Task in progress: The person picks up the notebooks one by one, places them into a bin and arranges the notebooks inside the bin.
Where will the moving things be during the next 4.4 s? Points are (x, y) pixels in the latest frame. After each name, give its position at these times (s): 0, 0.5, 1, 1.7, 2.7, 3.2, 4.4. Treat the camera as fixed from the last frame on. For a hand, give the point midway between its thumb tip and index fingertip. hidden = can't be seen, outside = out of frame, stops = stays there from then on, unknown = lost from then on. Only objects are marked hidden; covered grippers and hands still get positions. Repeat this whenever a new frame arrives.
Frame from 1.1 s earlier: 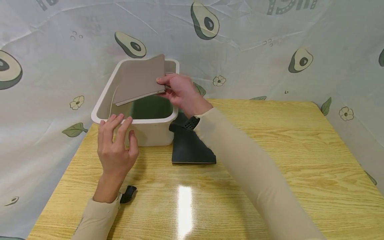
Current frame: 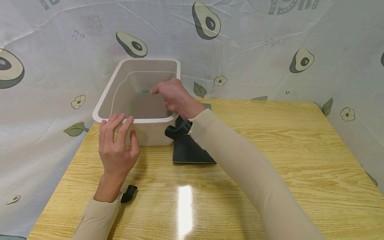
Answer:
right hand: (151, 91) (150, 85) (145, 88) (160, 100) (183, 116) (187, 141) (202, 119)

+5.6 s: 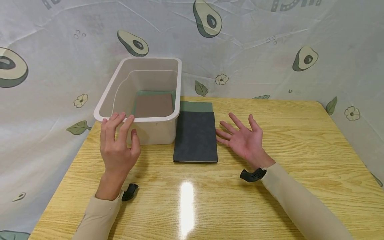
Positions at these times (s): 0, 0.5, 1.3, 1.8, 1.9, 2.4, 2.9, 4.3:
black notebook: (196, 136) (196, 136) (195, 136) (195, 136) (195, 136) (198, 132) (206, 125) (216, 80)

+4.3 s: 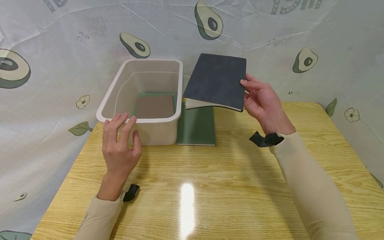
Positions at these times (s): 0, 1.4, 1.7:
black notebook: (218, 81) (217, 59) hidden
right hand: (237, 76) (238, 55) unknown

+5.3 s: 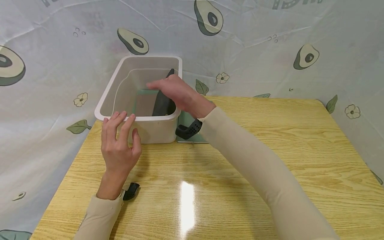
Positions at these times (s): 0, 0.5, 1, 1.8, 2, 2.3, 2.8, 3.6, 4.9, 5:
black notebook: (163, 100) (163, 102) (165, 107) (155, 105) stops
right hand: (145, 88) (141, 84) (141, 85) (138, 71) (141, 68) (140, 70) (146, 99) unknown

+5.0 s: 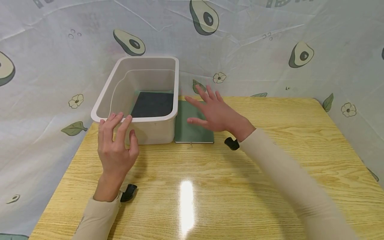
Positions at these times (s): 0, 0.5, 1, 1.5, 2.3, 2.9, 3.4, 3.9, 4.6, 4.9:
right hand: (184, 111) (185, 124) (187, 132) (188, 131) (212, 107) (221, 106) (222, 108) (215, 110) (205, 119) (205, 120)

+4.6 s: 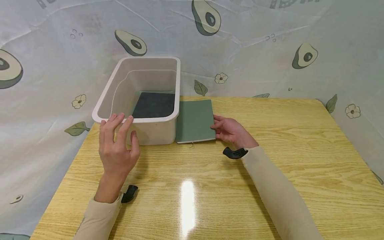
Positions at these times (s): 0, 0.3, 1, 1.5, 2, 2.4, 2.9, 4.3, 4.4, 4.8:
green notebook: (196, 121) (196, 121) (198, 120) (205, 119) (211, 108) (214, 97) (216, 81) (213, 71) (213, 71) (209, 72)
right hand: (206, 120) (207, 121) (211, 120) (219, 118) (226, 109) (231, 98) (233, 82) (232, 73) (231, 73) (227, 73)

